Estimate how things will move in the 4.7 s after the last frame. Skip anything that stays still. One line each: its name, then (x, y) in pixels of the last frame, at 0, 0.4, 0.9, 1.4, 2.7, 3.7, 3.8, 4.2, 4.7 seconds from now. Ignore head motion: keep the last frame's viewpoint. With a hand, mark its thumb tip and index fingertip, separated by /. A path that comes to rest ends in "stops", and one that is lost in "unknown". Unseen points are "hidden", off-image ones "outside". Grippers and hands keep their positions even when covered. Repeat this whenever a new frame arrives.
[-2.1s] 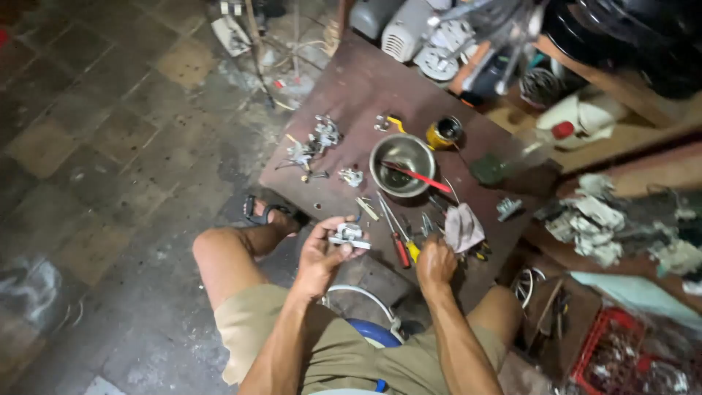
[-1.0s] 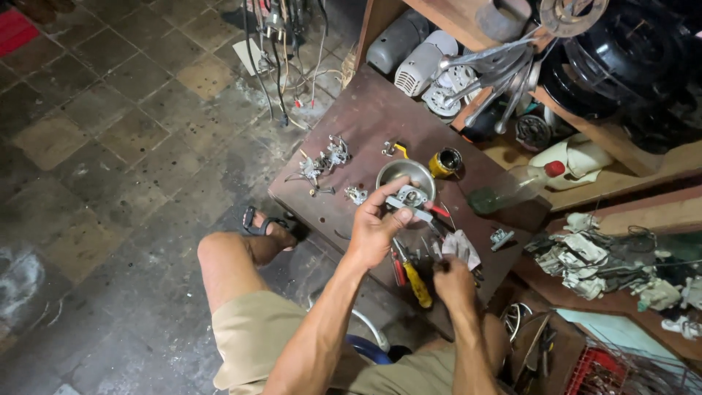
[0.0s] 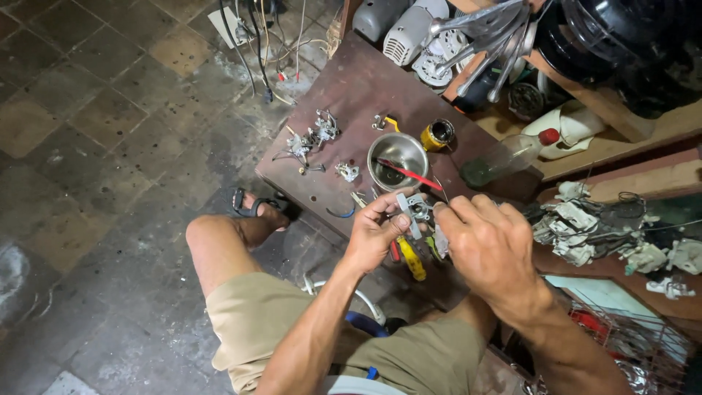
small silver metal valve with flat bar: (414, 211) (407, 210) (400, 200) (402, 203) (407, 211) (408, 210) (405, 209) (402, 198) (408, 203)
left hand: (412, 215)/(411, 186) (413, 219)/(408, 192) (409, 212)/(397, 191) (397, 207)/(397, 184) (408, 202)/(413, 190) (406, 211)/(405, 192) (401, 211)/(401, 192) (397, 206)/(388, 192) (400, 205)/(401, 185)
right hand: (444, 213)/(437, 213) (439, 214)/(437, 220) (425, 211)/(433, 211) (438, 207)/(442, 209) (435, 213)/(433, 215) (431, 215)/(431, 218) (437, 215)/(437, 216) (450, 216)/(440, 213) (445, 215)/(439, 215)

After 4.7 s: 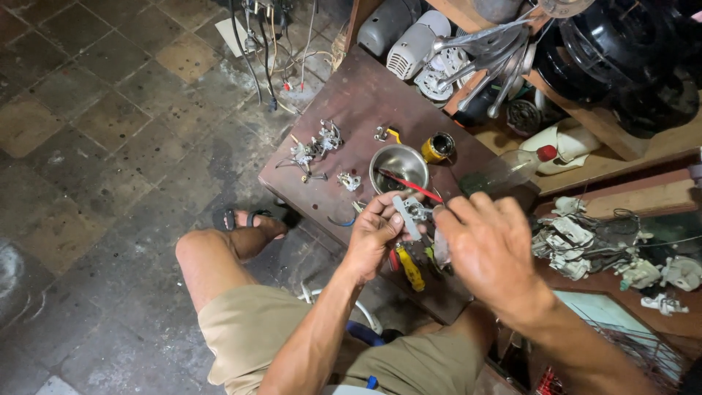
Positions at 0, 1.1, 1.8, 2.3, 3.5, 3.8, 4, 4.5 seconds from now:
small silver metal valve with flat bar: (410, 214) (408, 238) (409, 228) (405, 210) (408, 223) (407, 216) (406, 220) (403, 215)
left hand: (403, 216)/(404, 196) (405, 229)/(416, 220) (409, 223)/(415, 206) (396, 212)/(396, 197) (405, 214)/(413, 204) (402, 210)/(407, 195) (398, 213)/(406, 203) (398, 209)/(403, 194)
right hand: (448, 226)/(441, 227) (433, 229)/(434, 235) (436, 230)/(434, 230) (446, 228)/(443, 228) (434, 228)/(441, 232) (434, 219)/(440, 227) stops

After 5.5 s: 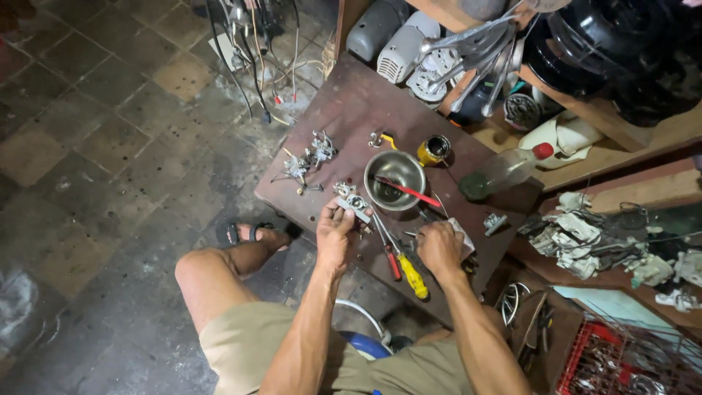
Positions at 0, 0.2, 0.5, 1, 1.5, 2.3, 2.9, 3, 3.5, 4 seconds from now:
small silver metal valve with flat bar: (355, 206) (357, 207) (361, 213) (374, 195) (387, 187) (387, 182) (383, 181) (387, 185) (388, 179) (387, 177)
red toothbrush: (409, 192) (408, 190) (407, 187) (412, 197) (421, 195) (421, 196) (420, 193) (423, 196) (430, 185) (426, 195)
left hand: (351, 211)/(344, 199) (349, 212)/(344, 200) (358, 217)/(353, 205) (366, 199)/(365, 188) (388, 185)/(384, 177) (379, 179)/(378, 170) (390, 179)/(388, 175) (394, 185)/(393, 180) (389, 173)/(388, 168) (393, 171)/(391, 164)
right hand: (419, 238)/(421, 234) (414, 203)/(418, 195) (412, 200)/(413, 192) (415, 205)/(416, 204) (431, 204)/(426, 201) (427, 206)/(428, 208) (431, 203)/(425, 200) (433, 209)/(429, 209) (441, 203)/(445, 201) (433, 211)/(446, 216)

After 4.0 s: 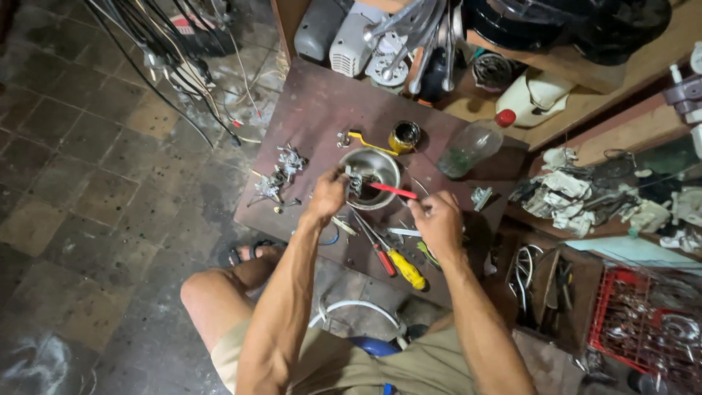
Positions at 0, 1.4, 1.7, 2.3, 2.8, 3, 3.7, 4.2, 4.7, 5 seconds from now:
small silver metal valve with flat bar: (353, 181) (349, 171) (350, 163) (366, 164) (371, 168) (372, 169) hidden hidden hidden hidden
red-handled pliers: hidden (421, 211) (444, 195) (427, 211) (372, 208) (373, 207) (370, 215) (369, 217) (369, 232) (379, 221)
left hand: (357, 174)/(356, 166) (367, 176)/(362, 173) (366, 170)/(360, 166) (371, 161)/(369, 150) (379, 164)/(368, 151) (387, 168)/(376, 154) (399, 151)/(372, 174) (384, 162)/(378, 182) (381, 193)/(365, 189) (396, 172)/(384, 169)
right hand: (408, 204)/(422, 207) (418, 220)/(421, 214) (440, 205)/(446, 195) (410, 218)/(418, 210) (366, 219)/(366, 213) (365, 220)/(364, 211) (353, 230)/(352, 228) (345, 233)/(351, 231) (351, 259)/(359, 255) (355, 240)/(363, 238)

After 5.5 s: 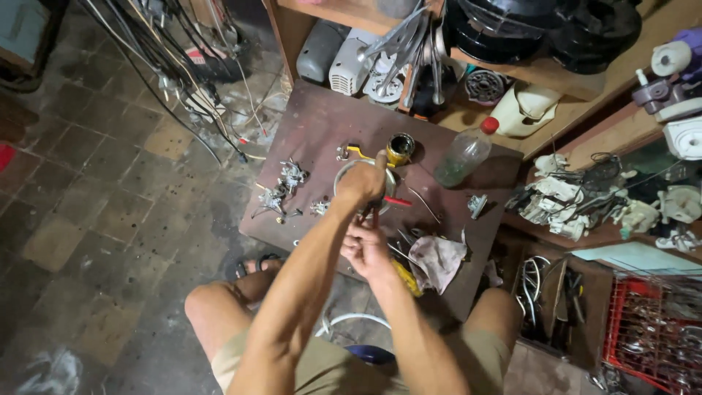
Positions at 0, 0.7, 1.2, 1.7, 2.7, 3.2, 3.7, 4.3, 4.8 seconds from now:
red-handled pliers: (370, 217) (374, 224) (374, 221) (381, 224) (385, 222) (375, 223) (379, 224) (377, 217) (391, 221)
left hand: (384, 153)/(369, 177) (398, 192)/(371, 188) (371, 202)/(373, 156) (379, 213)/(381, 189) (367, 211)/(381, 178) (386, 180)/(359, 178) (361, 213)/(383, 187) (371, 170)/(357, 190) (367, 207)/(357, 175)
right hand: (344, 223)/(358, 224) (352, 239)/(363, 241) (361, 237)/(369, 242) (373, 240)/(371, 247) (382, 233)/(377, 242) (357, 228)/(355, 232) (376, 248)/(372, 252) (363, 234)/(360, 237) (388, 239)/(380, 240)

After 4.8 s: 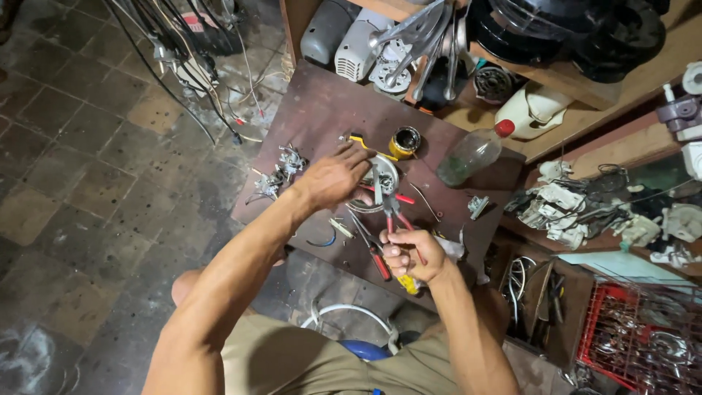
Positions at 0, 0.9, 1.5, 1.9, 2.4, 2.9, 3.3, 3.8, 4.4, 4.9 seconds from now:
small silver metal valve with flat bar: (381, 184) (373, 173) (373, 187) (374, 191) (373, 182) (378, 191) (377, 181) (383, 187) (379, 198) (377, 193)
red-handled pliers: (395, 219) (379, 216) (379, 220) (386, 223) (386, 220) (391, 225) (390, 221) (394, 223) (387, 230) (387, 228)
left hand: (373, 205)/(365, 170) (395, 187)/(358, 146) (374, 172)/(353, 186) (365, 208)/(374, 178) (371, 208)/(368, 172) (367, 203)/(390, 161) (394, 197)/(370, 171) (374, 197)/(365, 189) (373, 219)/(378, 201) (371, 216)/(371, 191)
right hand: (391, 237)/(383, 239) (365, 231)/(367, 236) (368, 242)/(364, 244) (380, 243)/(373, 243) (377, 240)/(371, 241) (386, 247)/(377, 248) (380, 240)/(374, 240) (385, 241)/(377, 239) (381, 255)/(374, 256) (378, 248)/(371, 248)

